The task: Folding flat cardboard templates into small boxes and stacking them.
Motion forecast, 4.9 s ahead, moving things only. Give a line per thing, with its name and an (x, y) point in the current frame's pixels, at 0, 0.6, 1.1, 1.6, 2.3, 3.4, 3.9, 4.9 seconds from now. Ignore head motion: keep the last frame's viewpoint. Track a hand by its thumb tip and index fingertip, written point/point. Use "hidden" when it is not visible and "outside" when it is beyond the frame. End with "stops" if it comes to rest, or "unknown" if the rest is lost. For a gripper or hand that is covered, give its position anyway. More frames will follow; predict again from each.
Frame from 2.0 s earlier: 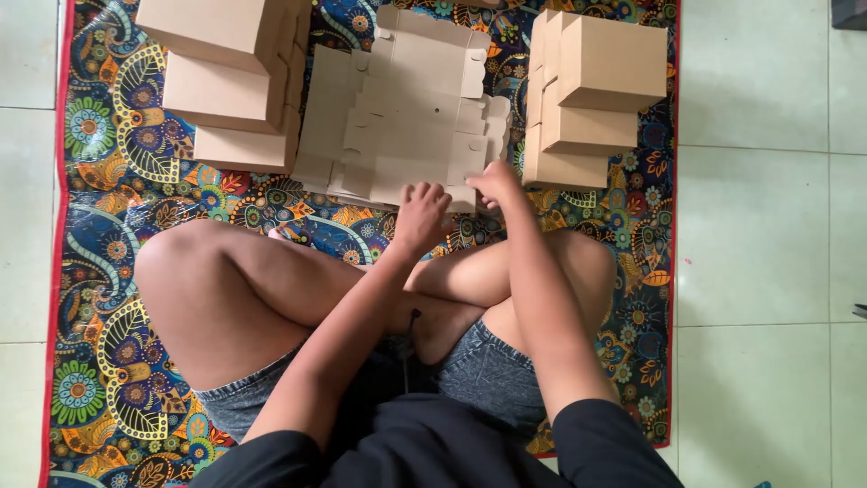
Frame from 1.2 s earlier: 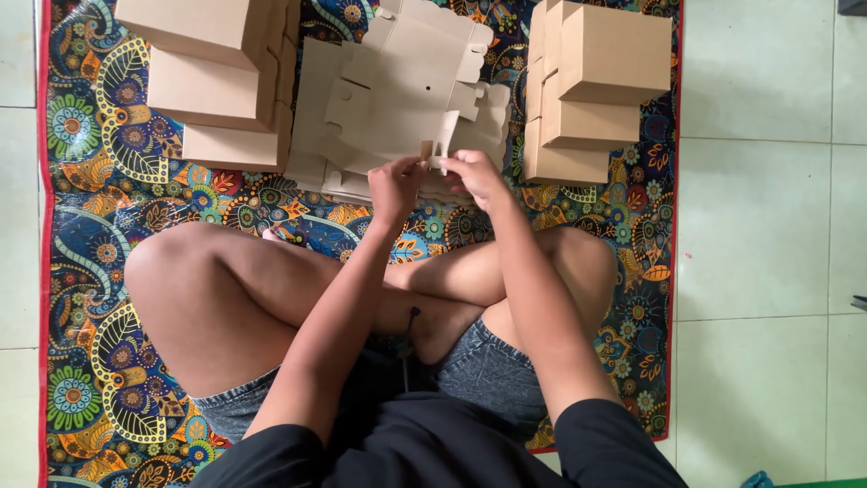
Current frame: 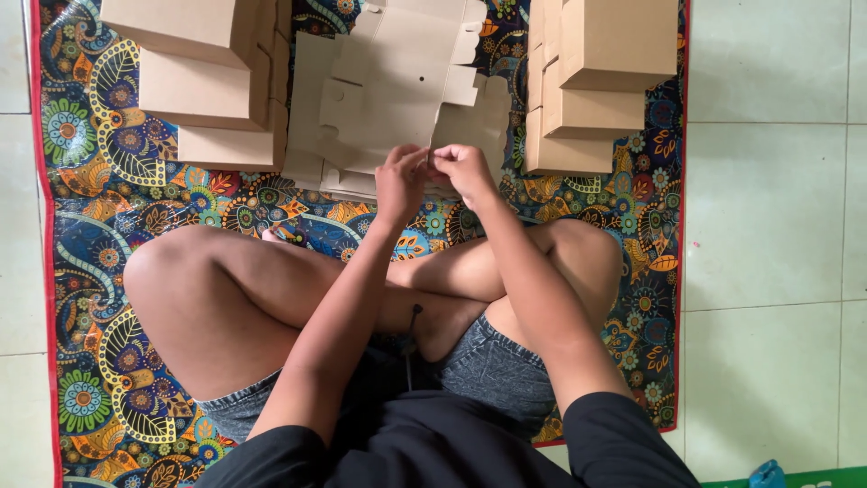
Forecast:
brown cardboard box template with scalloped lid: (404, 84) (414, 94) (413, 97) (429, 95) (425, 87) (429, 96) (434, 108) (437, 107)
left hand: (424, 163)/(429, 149) (324, 123)/(308, 117) (351, 109)/(359, 136) (392, 141)/(390, 145) (390, 138)/(387, 137) (383, 134)/(387, 138) (389, 134)/(390, 141) (399, 141)/(394, 150)
right hand: (432, 160)/(431, 156) (481, 156)/(478, 149) (424, 156)/(433, 140) (414, 159)/(427, 160) (371, 86)/(385, 76) (405, 131)/(408, 119) (403, 137)/(404, 129) (407, 140)/(407, 139)

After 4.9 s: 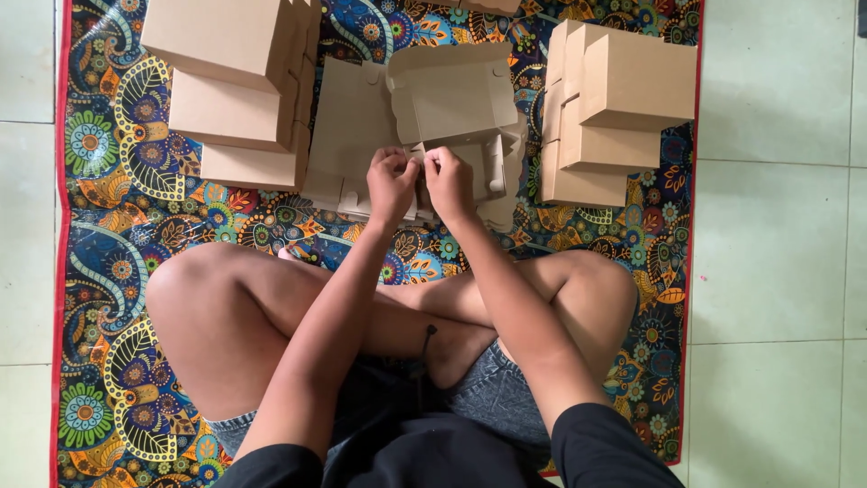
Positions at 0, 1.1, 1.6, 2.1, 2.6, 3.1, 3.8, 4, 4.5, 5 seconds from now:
brown cardboard box template with scalloped lid: (458, 130) (450, 139) (434, 132) (393, 124) (387, 120) (402, 137) (403, 146) (402, 144) (413, 145) (419, 144)
left hand: (419, 162)/(414, 170) (416, 158)/(412, 156) (399, 153)/(401, 159) (446, 133)/(431, 154) (436, 143)/(422, 160) (449, 159)/(453, 152) (444, 165)/(442, 156) (447, 165)/(441, 155) (440, 176)/(448, 159) (373, 107)/(373, 107)
right hand: (428, 161)/(427, 159) (420, 175)/(421, 164) (463, 161)/(483, 155) (415, 177)/(445, 165) (424, 180)/(453, 156) (458, 154)/(455, 156) (457, 155)/(451, 160) (449, 156)/(444, 165) (446, 168)/(453, 168) (469, 165)/(484, 161)

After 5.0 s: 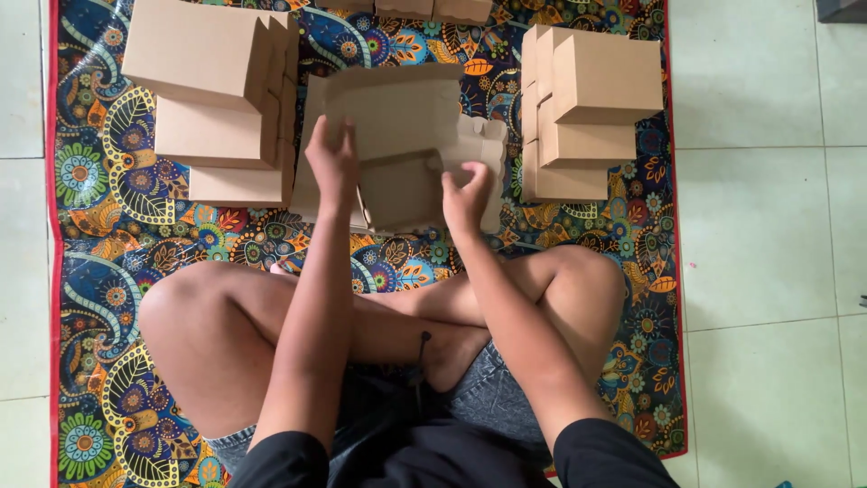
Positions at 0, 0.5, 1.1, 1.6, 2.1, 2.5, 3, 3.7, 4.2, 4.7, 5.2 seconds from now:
brown cardboard box template with scalloped lid: (398, 152) (445, 164) (445, 157) (440, 159) (455, 141) (470, 150) (469, 151) (409, 139) (388, 137) (386, 143) (385, 145)
left hand: (350, 119)/(350, 120) (437, 153)/(435, 151) (421, 141)/(420, 141) (423, 145)/(422, 150) (428, 147)/(427, 148) (449, 158)/(430, 134) (423, 153)/(418, 123) (425, 145)/(406, 150) (420, 159)/(414, 160) (422, 160)/(432, 155) (422, 159)/(430, 152)
right hand: (450, 168)/(464, 163) (482, 139)/(473, 148) (438, 151)/(437, 154) (435, 150)/(437, 157) (435, 155)/(437, 157) (439, 157)/(442, 162) (431, 155)/(438, 167) (456, 142)/(454, 142) (442, 151)/(447, 151) (435, 151)/(437, 152) (437, 148)/(438, 149)

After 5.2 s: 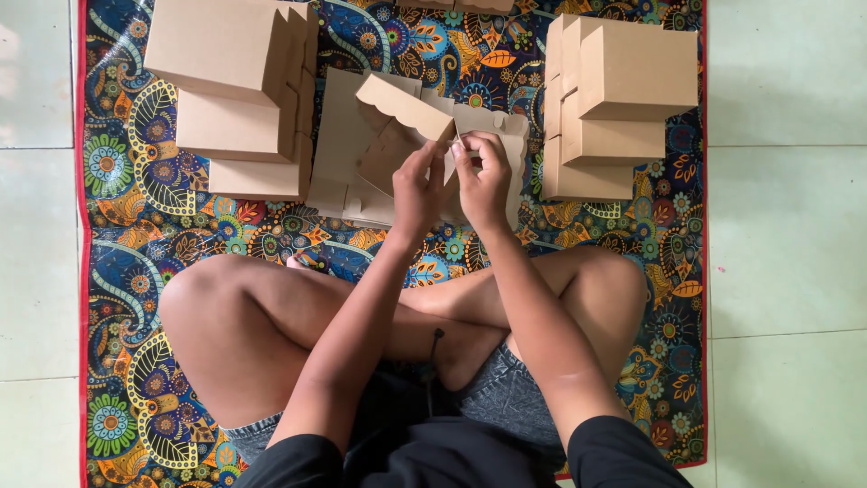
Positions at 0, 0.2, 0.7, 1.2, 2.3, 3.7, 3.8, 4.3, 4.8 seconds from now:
brown cardboard box template with scalloped lid: (402, 138) (402, 138) (404, 137) (404, 138) (392, 136) (442, 145) (435, 146) (433, 156) (429, 165)
left hand: (439, 154)/(448, 147) (444, 154)/(452, 154) (442, 153)/(451, 158) (442, 154)/(451, 148) (434, 152)/(439, 136) (387, 153)/(373, 127) (388, 147)/(348, 98) (373, 143)/(385, 120) (383, 166)/(388, 154)
right hand: (455, 143)/(456, 144) (454, 145)/(453, 147) (452, 145)/(453, 149) (450, 147)/(451, 150) (444, 149)/(446, 147) (487, 142)/(502, 110) (482, 138)/(493, 104) (486, 161)/(477, 124) (483, 172)/(464, 165)

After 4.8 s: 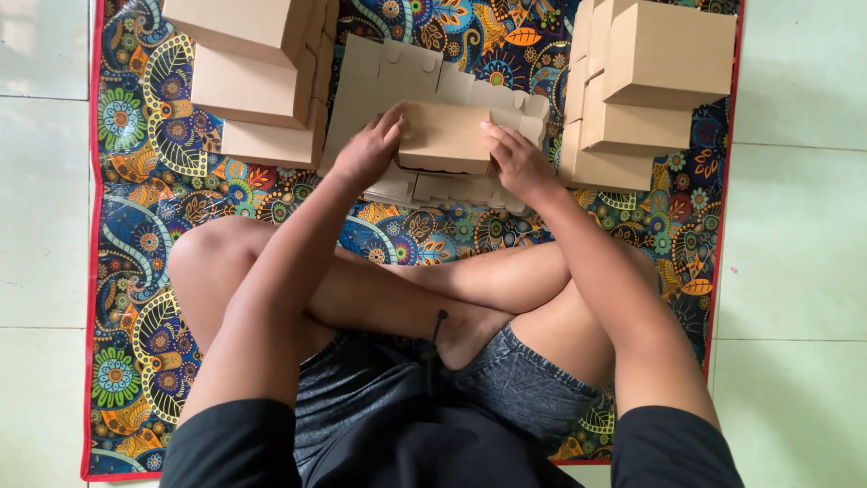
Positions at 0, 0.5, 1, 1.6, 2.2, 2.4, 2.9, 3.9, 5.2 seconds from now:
brown cardboard box template with scalloped lid: (444, 137) (438, 135) (431, 131) (427, 127) (427, 118) (427, 114) (425, 112) outside outside
left hand: (397, 135)/(403, 123) (413, 158)/(409, 154) (401, 125)/(389, 107) (403, 131)/(399, 125) (443, 154)/(430, 144) (445, 154)/(428, 128) (442, 140)/(378, 100) (448, 133)/(441, 107) (452, 127)/(446, 115)
right hand: (498, 147)/(480, 139) (482, 149)/(475, 131) (466, 164)/(466, 129) (462, 173)/(460, 136) (461, 169)/(468, 128) (456, 165)/(468, 125) (428, 171)/(437, 139) outside outside

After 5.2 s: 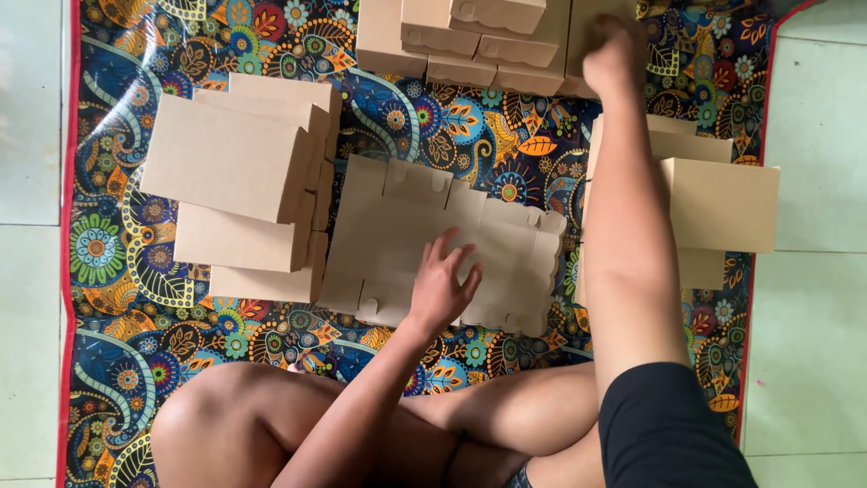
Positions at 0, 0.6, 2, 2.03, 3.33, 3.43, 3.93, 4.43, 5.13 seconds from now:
brown cardboard box template with scalloped lid: (596, 38) (598, 41) (639, 231) (639, 231) (639, 231) (639, 231) (639, 231) (639, 231) hidden
flat die-cut cardboard template: (440, 244) (440, 244) (440, 244) (440, 244) (442, 229) (440, 228) (440, 236) (453, 234) (426, 227)
left hand: (478, 267)/(471, 251) (479, 270)/(473, 253) (428, 280)/(412, 256) (432, 295)/(422, 266) (385, 248)/(343, 218) (387, 247)/(345, 217) (376, 250)/(340, 221) (339, 249)/(339, 235) (328, 234)/(315, 225)
right hand: (604, 44)/(597, 23) (561, 85)/(564, 52) (428, 364)/(447, 322) (451, 353)/(466, 312) (516, 280)/(540, 267) (516, 280)/(542, 266) (531, 280)/(546, 267) (552, 270)/(560, 257) (521, 260)/(538, 249)

